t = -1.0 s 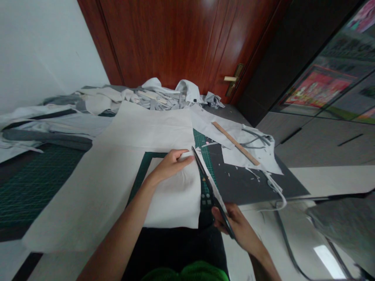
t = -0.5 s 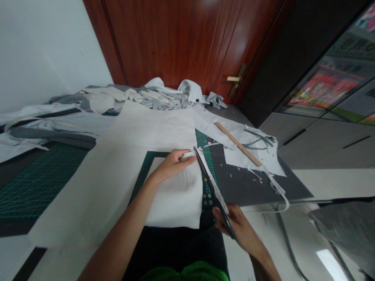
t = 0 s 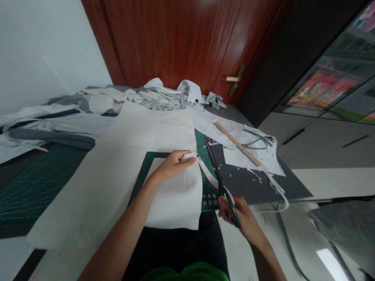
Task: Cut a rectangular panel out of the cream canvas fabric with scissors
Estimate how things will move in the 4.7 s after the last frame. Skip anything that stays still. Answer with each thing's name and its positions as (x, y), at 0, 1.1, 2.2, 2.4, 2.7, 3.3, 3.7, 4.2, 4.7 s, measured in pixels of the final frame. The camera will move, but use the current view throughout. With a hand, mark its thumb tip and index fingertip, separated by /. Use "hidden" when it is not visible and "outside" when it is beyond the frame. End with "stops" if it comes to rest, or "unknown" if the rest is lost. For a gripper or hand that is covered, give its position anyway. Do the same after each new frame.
black tailor scissors: (220, 183) (216, 112) (234, 89) (237, 107) (220, 138) (214, 140) (213, 140) (215, 143) (215, 143)
narrow cream fabric strip: (209, 175) (201, 148) (205, 156) (204, 154) stops
right hand: (218, 197)/(227, 218) (224, 115)/(223, 134) (247, 87)/(236, 121) (231, 114)/(235, 130) (224, 146)/(230, 149) (219, 146)/(226, 149) (219, 148)/(222, 149) (205, 154)/(202, 155) (194, 184)/(195, 176)

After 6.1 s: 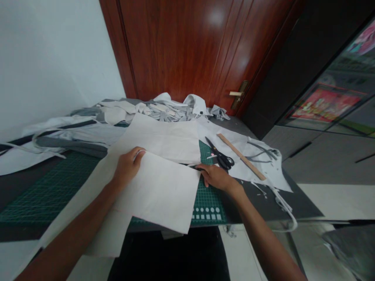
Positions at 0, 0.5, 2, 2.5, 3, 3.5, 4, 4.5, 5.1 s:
narrow cream fabric strip: (198, 166) (193, 159) (193, 158) (193, 158) (193, 158) (193, 157) (193, 158) (193, 158) (205, 153)
right hand: (201, 172)/(194, 169) (199, 163)/(196, 157) (198, 155)/(196, 156) (197, 156)/(195, 157) (197, 156)/(195, 157) (197, 156)/(194, 157) (198, 156)/(194, 157) (198, 156)/(194, 157) (215, 143)/(210, 142)

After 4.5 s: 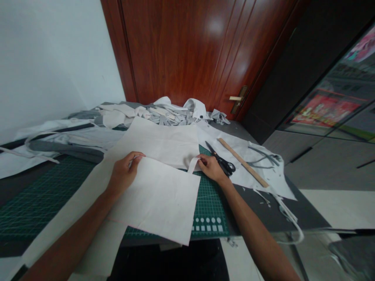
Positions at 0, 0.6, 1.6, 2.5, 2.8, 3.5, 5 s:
black tailor scissors: (221, 160) (221, 160) (221, 160) (219, 159) (220, 159) (235, 166) (260, 181)
rectangular cream canvas panel: (163, 197) (163, 197) (162, 197) (163, 197) (160, 193) (154, 187) (152, 184)
narrow cream fabric strip: (193, 163) (204, 158) (211, 161) (212, 166) stops
left hand: (141, 155)/(143, 158) (141, 156)/(143, 158) (141, 156)/(143, 158) (141, 156)/(143, 158) (137, 155)/(138, 157) (174, 205)/(180, 192) (148, 153)/(141, 153)
right hand: (198, 161)/(194, 162) (216, 148)/(210, 147) (225, 154)/(221, 153) (227, 158)/(226, 160) (227, 162)/(231, 164) (243, 174)/(246, 172) (187, 165)/(189, 166)

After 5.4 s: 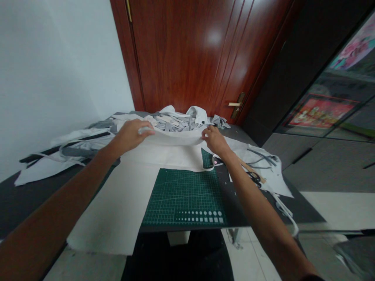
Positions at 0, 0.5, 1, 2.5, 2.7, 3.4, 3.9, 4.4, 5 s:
rectangular cream canvas panel: (176, 138) (177, 142) (177, 146) (176, 148) (182, 150) (183, 191) (184, 194) stops
left hand: (156, 128)/(152, 131) (158, 126)/(156, 126) (157, 129)/(155, 129) (154, 132)/(151, 133) (150, 135)/(148, 134) (162, 172)/(163, 161) (160, 174)/(161, 160) (185, 196)/(189, 187) (184, 195)/(188, 189)
right hand: (203, 134)/(202, 136) (209, 130)/(207, 131) (209, 134)/(206, 136) (213, 139)/(212, 143) (223, 136)/(224, 141) (208, 168)/(205, 164) (208, 170)/(206, 166) (233, 162)/(231, 161) (248, 160)/(245, 158)

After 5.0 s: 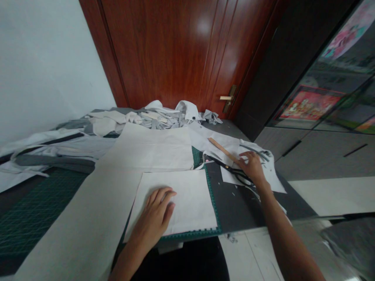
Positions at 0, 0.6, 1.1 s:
right hand: (240, 158)/(237, 156) (206, 160)/(205, 161) (207, 163)/(205, 162)

